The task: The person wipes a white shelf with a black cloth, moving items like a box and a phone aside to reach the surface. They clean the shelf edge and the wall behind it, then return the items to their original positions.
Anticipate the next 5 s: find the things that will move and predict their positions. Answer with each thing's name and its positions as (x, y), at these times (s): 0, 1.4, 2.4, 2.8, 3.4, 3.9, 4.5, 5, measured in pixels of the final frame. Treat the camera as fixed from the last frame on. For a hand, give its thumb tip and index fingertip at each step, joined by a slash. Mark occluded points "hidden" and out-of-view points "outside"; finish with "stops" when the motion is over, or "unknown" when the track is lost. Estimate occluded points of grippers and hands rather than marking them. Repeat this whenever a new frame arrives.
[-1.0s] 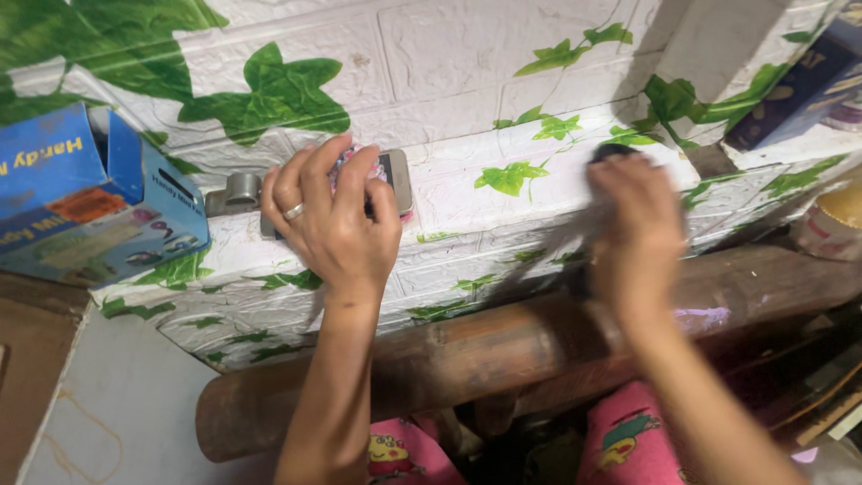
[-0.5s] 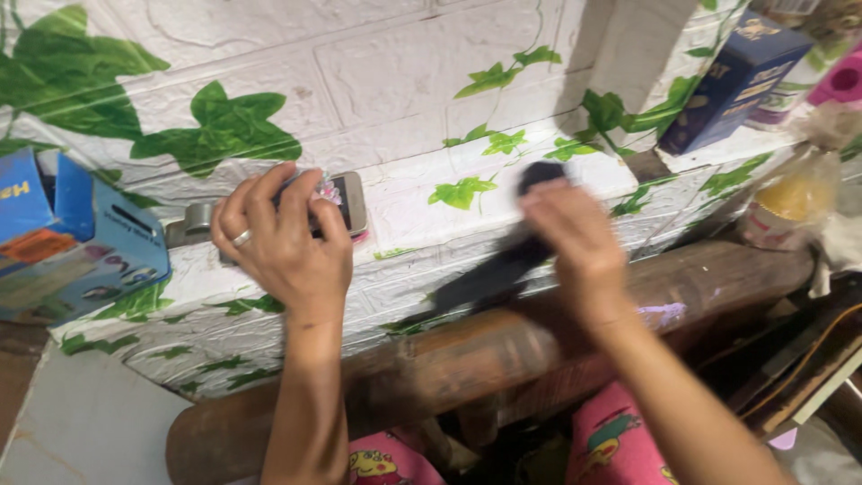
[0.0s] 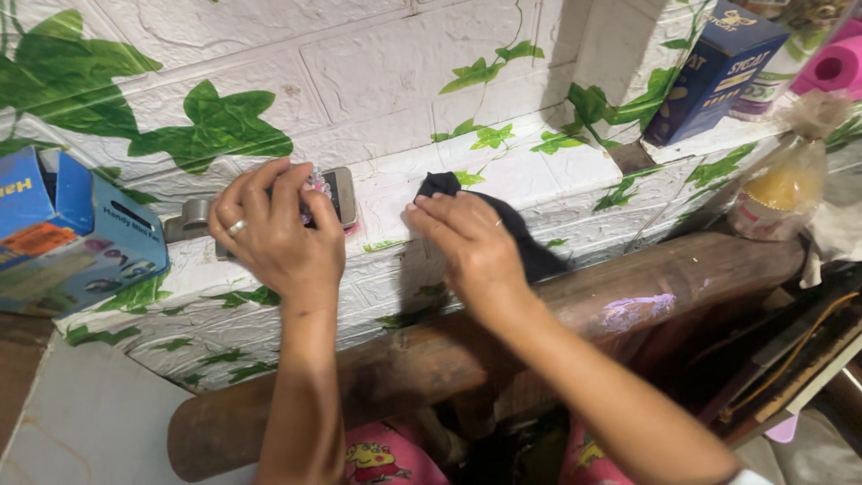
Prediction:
black cloth: (488, 222) (486, 187) (482, 186) (482, 178) (530, 142) (520, 142) (468, 173) (481, 202)
left hand: (301, 194)/(307, 179) (275, 198)/(261, 159) (305, 185)/(277, 158) (346, 186)/(336, 152) (459, 173)/(460, 128) (463, 189)/(461, 145) (470, 206)/(456, 132) (442, 194)/(450, 187)
right hand: (457, 242)/(420, 212) (401, 239)/(397, 177) (415, 254)/(411, 177) (422, 217)/(417, 175) (498, 155)/(500, 123) (490, 166)/(490, 134) (479, 179)/(476, 170) (527, 153)/(532, 137)

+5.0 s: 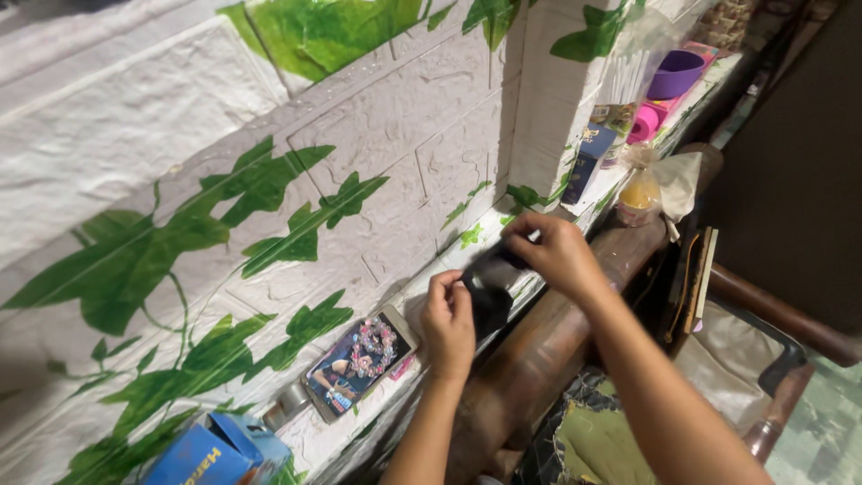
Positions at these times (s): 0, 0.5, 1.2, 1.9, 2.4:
black cloth: (493, 280) (507, 322) (513, 269) (531, 225) (518, 212)
left hand: (461, 285)/(463, 277) (462, 294)/(455, 268) (440, 304)/(429, 283) (444, 290)/(435, 268) (444, 288)/(438, 266)
right hand: (512, 238)/(508, 225) (528, 330)/(530, 326) (462, 288)/(456, 268) (524, 246)/(505, 224) (526, 241)/(509, 219)

